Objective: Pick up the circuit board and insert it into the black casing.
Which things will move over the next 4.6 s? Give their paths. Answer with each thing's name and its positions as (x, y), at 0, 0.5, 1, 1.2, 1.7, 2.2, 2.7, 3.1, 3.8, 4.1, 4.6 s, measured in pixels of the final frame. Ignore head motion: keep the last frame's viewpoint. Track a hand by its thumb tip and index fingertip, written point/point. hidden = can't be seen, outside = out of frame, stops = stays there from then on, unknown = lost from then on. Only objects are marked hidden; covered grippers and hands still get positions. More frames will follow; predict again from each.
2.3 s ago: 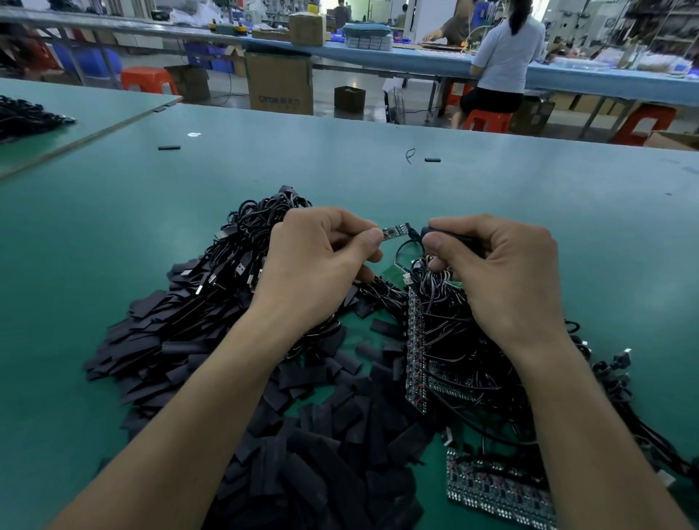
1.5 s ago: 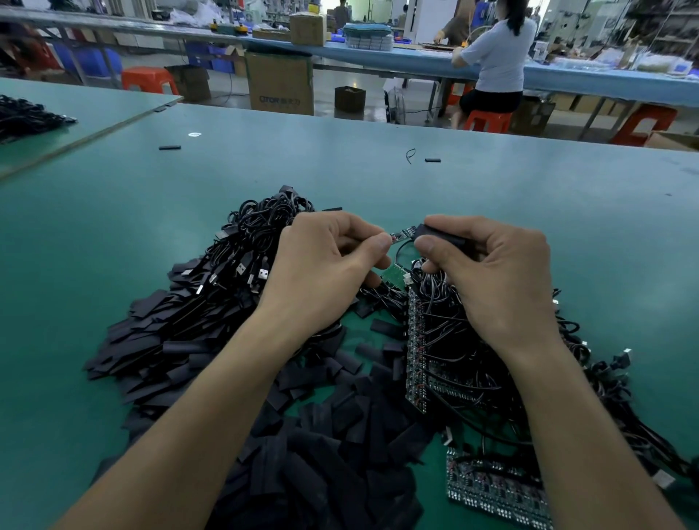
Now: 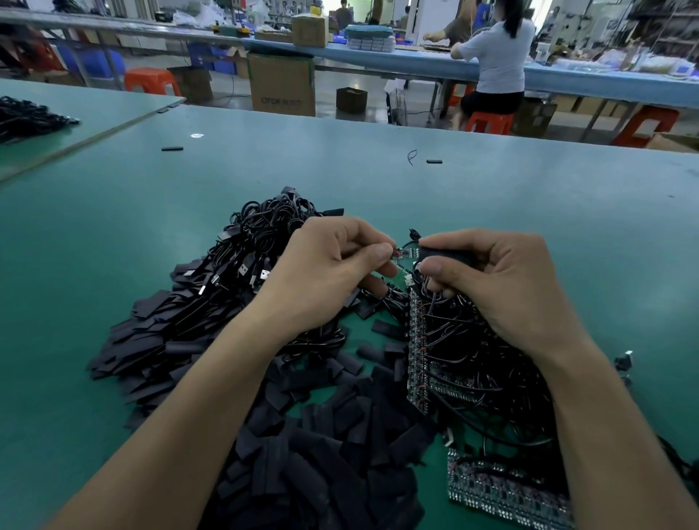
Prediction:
small circuit board with black cable: (406, 254) (412, 261) (407, 262) (405, 262) (409, 264) (406, 257) (398, 248) (409, 254) (276, 122) (290, 185) (277, 195)
black sleeve casing: (448, 257) (449, 260) (439, 264) (438, 263) (442, 264) (427, 246) (411, 233) (423, 238) (268, 107) (289, 177) (271, 188)
left hand: (383, 251)/(390, 255) (390, 259)/(398, 262) (397, 262)/(385, 269) (393, 263)/(393, 269) (399, 264)/(394, 276) (394, 265)/(398, 279) (392, 255)/(399, 270) (408, 263)/(407, 271) (307, 192)/(304, 190) (314, 211)/(289, 192) (368, 233)/(362, 236)
right hand: (424, 264)/(420, 241) (429, 267)/(421, 245) (413, 266)/(410, 248) (417, 266)/(411, 244) (414, 263)/(412, 251) (413, 249)/(432, 210) (409, 235)/(426, 193) (428, 229)/(434, 209) (460, 247)/(450, 244) (448, 281)/(460, 262) (446, 256)/(429, 246)

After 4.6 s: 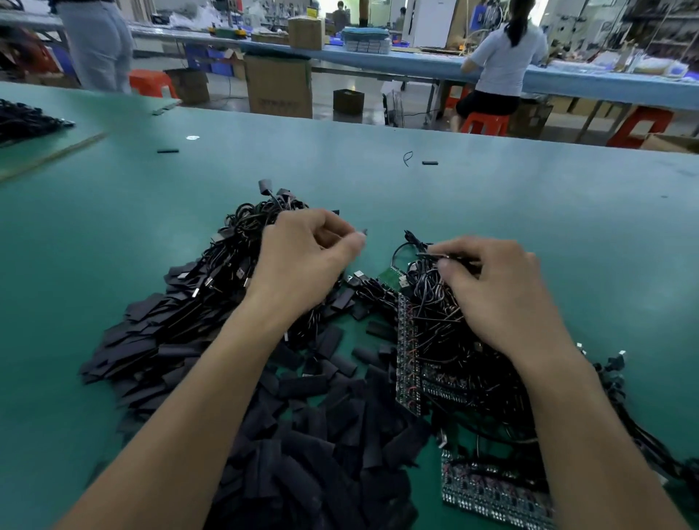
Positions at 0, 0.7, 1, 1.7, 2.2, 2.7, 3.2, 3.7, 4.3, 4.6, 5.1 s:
small circuit board with black cable: hidden (386, 236) (388, 238) (331, 193) (318, 165) (334, 170) (371, 193) (385, 235) (404, 233) (407, 238) (406, 243)
black sleeve casing: hidden hidden hidden hidden hidden hidden (364, 284) (443, 246) (453, 236) (452, 237) (448, 245)
small circuit board with black cable: hidden (401, 228) (403, 231) (449, 225) hidden hidden hidden hidden hidden hidden hidden
green circuit board panel with cables: (439, 257) (421, 219) (426, 221) (472, 218) hidden hidden hidden hidden hidden hidden hidden
left hand: (361, 235)/(355, 238) (393, 247)/(385, 254) (401, 244)/(388, 247) (334, 184)/(344, 195) (311, 163)/(328, 155) (328, 178)/(328, 166) (362, 192)/(373, 185) (371, 233)/(388, 223) (387, 248)/(390, 238) (395, 254)/(394, 240) (393, 255)/(394, 245)
right hand: (440, 258)/(422, 247) (424, 226)/(420, 233) (414, 231)/(406, 239) (460, 219)/(455, 224) (385, 275)/(386, 242) (329, 338)/(333, 326) (347, 283)/(364, 284) (410, 246)/(415, 237) (429, 235)/(438, 214) (431, 234)/(433, 215) (426, 248)/(430, 225)

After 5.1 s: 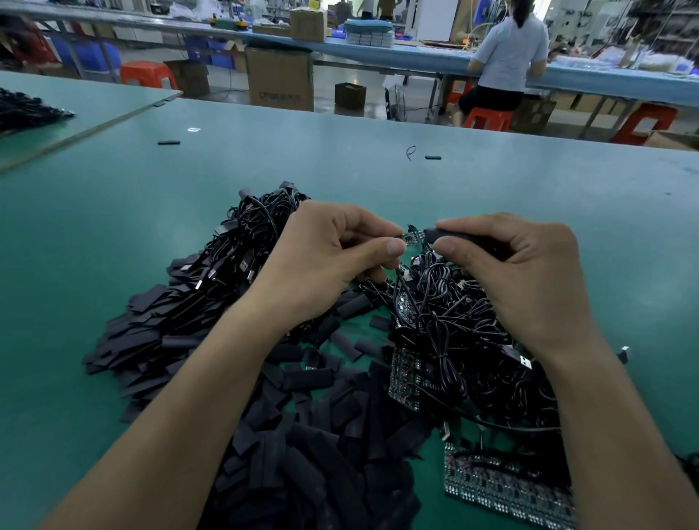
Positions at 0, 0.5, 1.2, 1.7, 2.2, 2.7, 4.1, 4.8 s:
small circuit board with black cable: (413, 236) (413, 234) (416, 237) (414, 254) (413, 246) (413, 244) (406, 235) (382, 179)
black sleeve casing: (455, 238) (454, 237) (456, 241) (444, 253) (448, 250) (448, 246) (423, 222) (395, 172)
left hand: (399, 247)/(400, 238) (398, 244)/(398, 236) (403, 252)/(400, 243) (407, 263)/(409, 248) (401, 242)/(389, 265) (395, 242)/(393, 265) (394, 243)/(402, 259) (374, 239)/(367, 225)
right hand: (433, 241)/(437, 218) (429, 240)/(437, 213) (433, 242)/(437, 222) (419, 260)/(420, 237) (427, 249)/(428, 235) (430, 245)/(432, 231) (428, 221)/(442, 181) (474, 209)/(480, 187)

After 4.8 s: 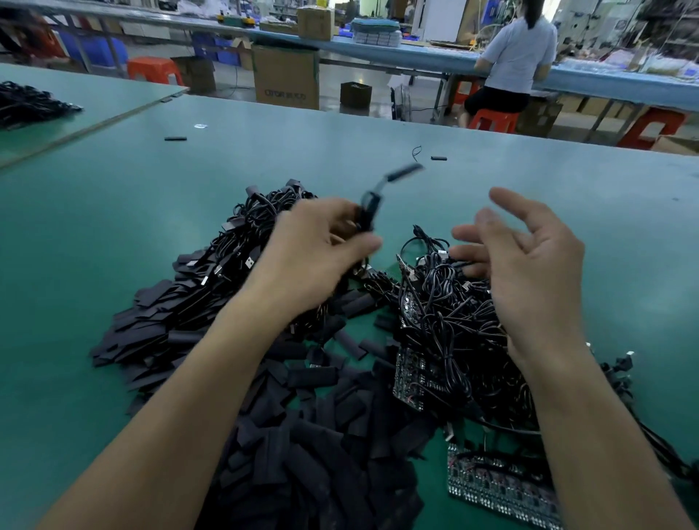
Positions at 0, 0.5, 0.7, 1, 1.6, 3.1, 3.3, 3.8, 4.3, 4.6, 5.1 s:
small circuit board with black cable: (391, 178) (286, 199) (288, 197) (291, 195) hidden hidden hidden hidden hidden hidden hidden
black sleeve casing: (404, 172) (299, 193) (300, 191) (303, 191) (303, 191) hidden hidden hidden hidden hidden hidden
small circuit board with black cable: hidden hidden (404, 228) (386, 213) (387, 232) (297, 148) (251, 148) (355, 182) (271, 150) (271, 132) (310, 147)
green circuit board panel with cables: hidden hidden (415, 237) (410, 223) (408, 220) (492, 233) (517, 206) (465, 208) (496, 207) (485, 255) (463, 285)
left hand: (381, 239)/(374, 224) (279, 209)/(264, 184) (302, 196)/(292, 182) (396, 213)/(395, 237) (419, 249)/(409, 249) (312, 150)/(319, 157) (271, 146)/(273, 152) (364, 182)/(361, 185) (285, 147)/(283, 153) (277, 132)/(279, 107) (300, 163)/(289, 117)
right hand: (482, 210)/(488, 188) (407, 286)/(403, 259) (430, 246)/(409, 230) (432, 228)/(405, 210) (418, 227)/(423, 208) (490, 224)/(489, 240) (517, 202)/(510, 213) (456, 210)/(465, 217) (488, 209)/(493, 209) (470, 255)/(483, 224) (306, 360)/(301, 343)

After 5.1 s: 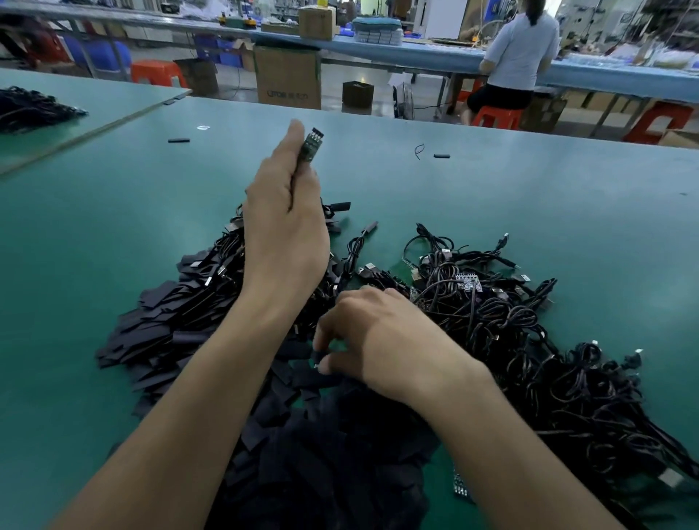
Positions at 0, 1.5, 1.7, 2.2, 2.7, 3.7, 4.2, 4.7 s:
small circuit board with black cable: (311, 145) (391, 193) (380, 182) (375, 179) (375, 180) (373, 178) (396, 215) (401, 216)
black sleeve casing: hidden (451, 233) (390, 279) hidden hidden hidden hidden hidden
black sleeve casing: hidden hidden hidden hidden hidden hidden (431, 240) (443, 227)
left hand: (302, 162)/(291, 116) (382, 204)/(381, 195) (370, 194)/(368, 186) (367, 190)/(364, 181) (367, 192)/(364, 184) (366, 189)/(366, 180) (385, 224)/(389, 217) (389, 226)/(392, 219)
right hand: (310, 359)/(305, 342) (428, 233)/(435, 209) (370, 283)/(369, 255) (325, 350)/(341, 347) (333, 362)/(330, 339) (372, 278)/(376, 272) (420, 248)/(423, 227) (434, 223)/(433, 198)

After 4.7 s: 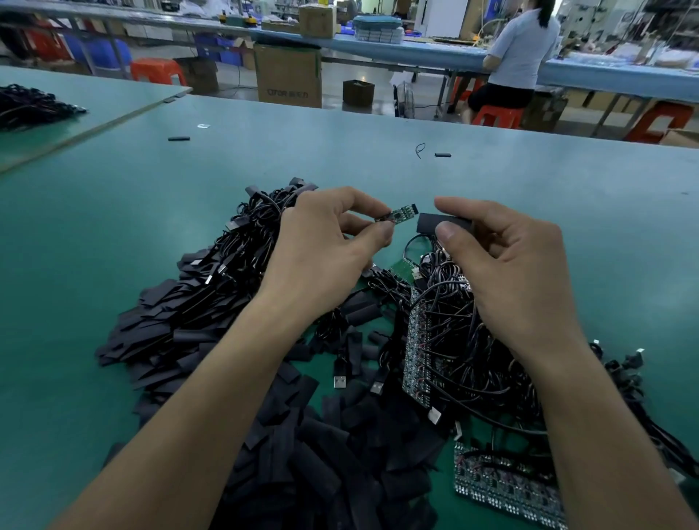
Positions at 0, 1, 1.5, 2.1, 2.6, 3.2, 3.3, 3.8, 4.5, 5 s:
small circuit board with black cable: (402, 214) (425, 217) (426, 218) (421, 250) (424, 238) (424, 239) (424, 239) stops
black sleeve casing: (444, 225) (471, 219) (467, 217) (456, 247) (460, 239) (461, 239) (461, 239) (463, 241) (450, 227) (437, 214)
left hand: (390, 224)/(393, 217) (411, 229)/(407, 227) (414, 229)/(411, 229) (416, 257)/(415, 242) (410, 238)/(407, 259) (411, 249)/(410, 260) (408, 246)/(408, 258) (409, 247)/(407, 262) (412, 248)/(415, 262) (417, 245)/(424, 256)
right hand: (436, 221)/(434, 196) (452, 210)/(463, 200) (443, 214)/(463, 193) (434, 249)/(432, 225) (440, 239)/(444, 225) (439, 237)/(443, 222) (438, 236)/(441, 223) (433, 240)/(436, 228) (439, 227)/(463, 183) (435, 212)/(454, 176)

